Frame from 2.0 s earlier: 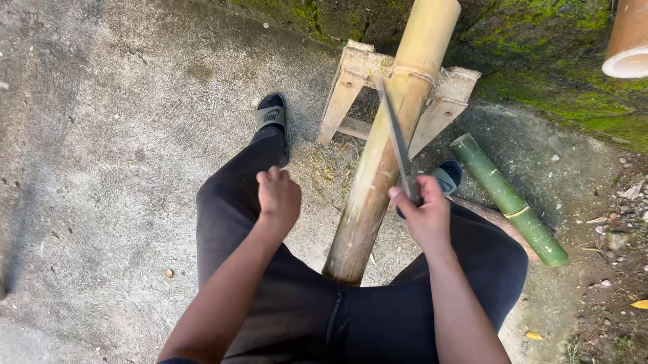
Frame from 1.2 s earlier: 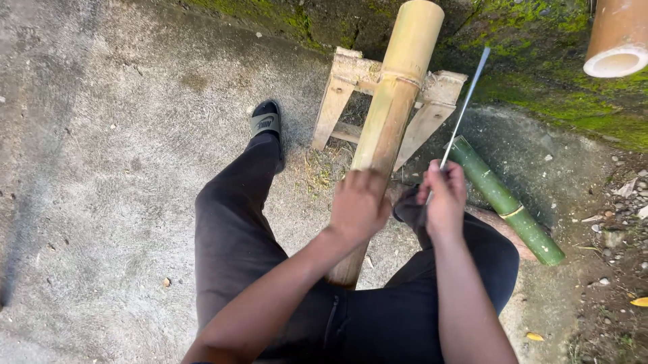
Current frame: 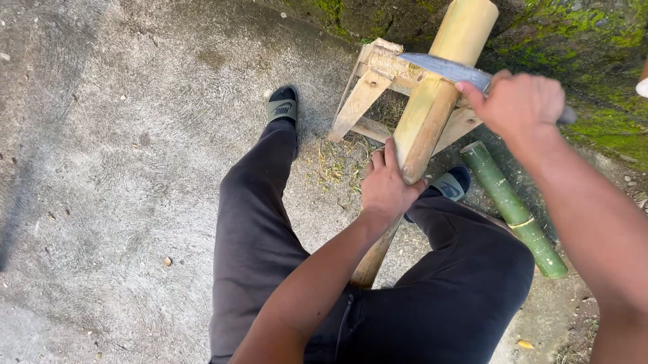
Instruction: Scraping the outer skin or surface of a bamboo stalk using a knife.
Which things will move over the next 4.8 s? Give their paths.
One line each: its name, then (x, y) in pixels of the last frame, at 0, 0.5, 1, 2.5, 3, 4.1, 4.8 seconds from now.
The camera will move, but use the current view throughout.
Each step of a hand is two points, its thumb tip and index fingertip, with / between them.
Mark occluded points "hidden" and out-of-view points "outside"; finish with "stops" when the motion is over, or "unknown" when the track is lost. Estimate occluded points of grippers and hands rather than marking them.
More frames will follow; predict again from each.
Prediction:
long steel knife: (481, 81) (463, 100) (451, 114) (452, 115) (461, 102) (447, 121) (478, 98)
right hand: (458, 95)/(499, 98) (434, 121)/(473, 120) (433, 132)/(472, 128) (445, 115)/(483, 122) (445, 105)/(483, 115) (446, 119)/(477, 126) (454, 123)/(487, 128)

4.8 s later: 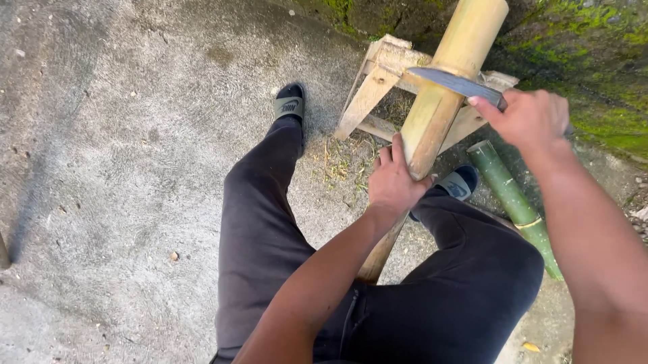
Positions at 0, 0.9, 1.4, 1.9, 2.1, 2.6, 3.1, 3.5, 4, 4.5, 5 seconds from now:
long steel knife: (486, 95) (500, 65) (503, 70) (486, 85) (485, 88) (481, 100) (465, 106) (462, 109) (475, 98) (452, 129) (482, 90)
right hand: (461, 121)/(495, 126) (476, 89)/(505, 109) (499, 83)/(519, 105) (475, 89)/(508, 111) (466, 116)/(497, 123) (462, 117)/(490, 127) (459, 107)/(486, 125) (461, 114)/(492, 129) (462, 107)/(493, 121) (443, 133)/(476, 137) (463, 112)/(486, 127)

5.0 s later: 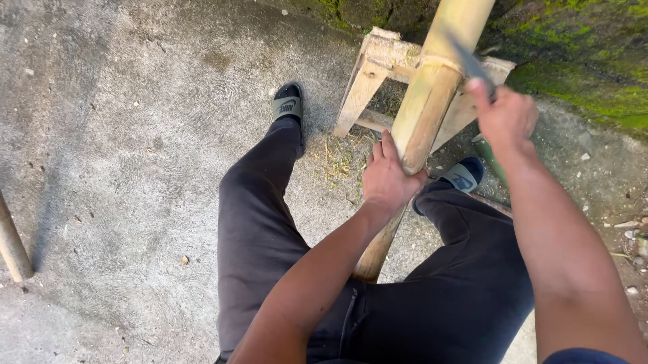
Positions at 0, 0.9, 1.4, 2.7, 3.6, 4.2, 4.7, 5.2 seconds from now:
long steel knife: (479, 77) (449, 115) (449, 114) (465, 82) (460, 83) (444, 113) (477, 70) (463, 83)
right hand: (460, 100)/(486, 115) (444, 113)/(471, 127) (434, 125)/(463, 124) (469, 87)/(470, 119) (441, 107)/(457, 117) (437, 114)/(455, 122) (477, 82)/(475, 115) (444, 108)/(458, 116)

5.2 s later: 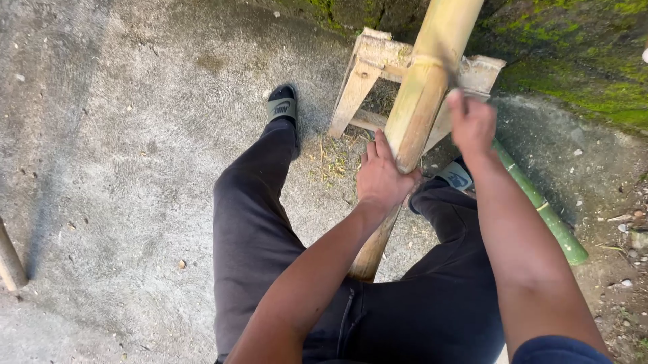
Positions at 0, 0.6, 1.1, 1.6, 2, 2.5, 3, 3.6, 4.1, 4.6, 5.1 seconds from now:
long steel knife: (454, 83) (448, 89) (442, 97) (510, 122) (517, 120) (470, 121) (409, 77) (424, 59) stops
left hand: (420, 175)/(373, 131) (421, 176)/(373, 131) (422, 175)/(374, 129) (429, 128)/(416, 66) (428, 227)/(404, 223) (440, 175)/(436, 131) (382, 84)/(364, 81) (434, 55)/(387, 53) (433, 52)/(397, 54) (433, 54)/(397, 54) (432, 65)/(394, 59)
right hand: (436, 107)/(450, 115) (437, 103)/(448, 113) (437, 101)/(450, 111) (473, 125)/(474, 144) (511, 112)/(496, 128) (464, 133)/(445, 135) (459, 37)/(486, 60) (460, 26)/(469, 55) (467, 34)/(470, 54) (466, 34)/(468, 56) (461, 36)/(463, 60)

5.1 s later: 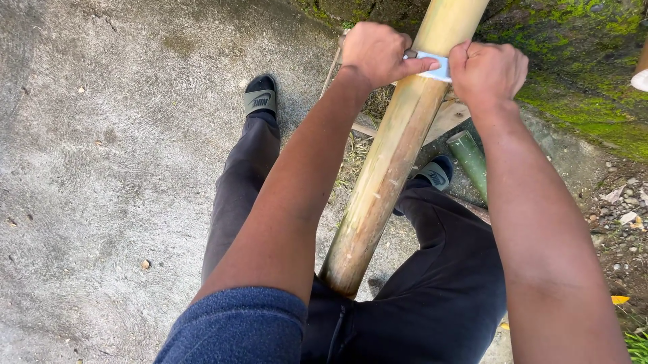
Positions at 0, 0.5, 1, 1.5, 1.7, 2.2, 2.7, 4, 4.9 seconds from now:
long steel knife: (423, 64) (418, 65) (418, 57) (423, 57) (417, 63) (417, 62) (417, 64) (411, 83) (400, 105)
left hand: (436, 70)/(394, 59) (433, 64)/(388, 57) (431, 57)/(390, 49) (436, 59)/(392, 50) (429, 65)/(389, 56) (429, 64)/(388, 55) (428, 66)/(388, 60) (420, 88)/(381, 77) (409, 112)/(370, 104)
right hand: (465, 42)/(463, 67) (465, 44)/(463, 63) (463, 37)/(462, 62) (470, 40)/(467, 61) (464, 46)/(462, 64) (464, 44)/(463, 61) (462, 47)/(461, 64) (452, 64)/(452, 83) (437, 86)/(440, 106)

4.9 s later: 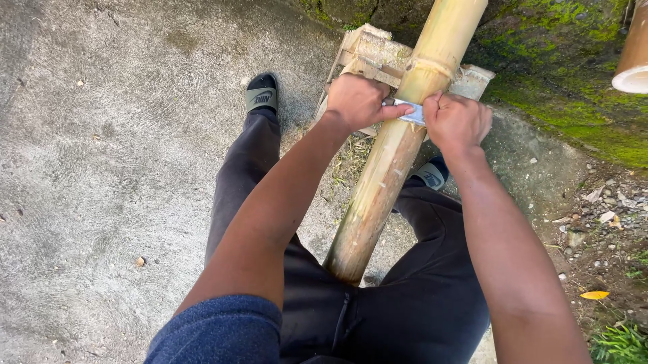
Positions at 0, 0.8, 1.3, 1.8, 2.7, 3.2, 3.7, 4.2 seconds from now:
long steel knife: (402, 109) (376, 170) (362, 216) (422, 78) (424, 59) (423, 62) (420, 64) (418, 67)
left hand: (410, 115)/(373, 108) (381, 176)/(347, 166) (363, 218)/(329, 209) (439, 63)/(399, 70) (449, 46)/(409, 51) (446, 47)/(406, 56) (440, 53)/(402, 59) (438, 52)/(400, 60)
right hand: (437, 92)/(439, 111) (407, 156)/(412, 170) (384, 200)/(389, 218) (460, 53)/(457, 79) (465, 47)/(458, 65) (462, 49)/(456, 68) (455, 46)/(452, 65) (453, 50)/(451, 71)

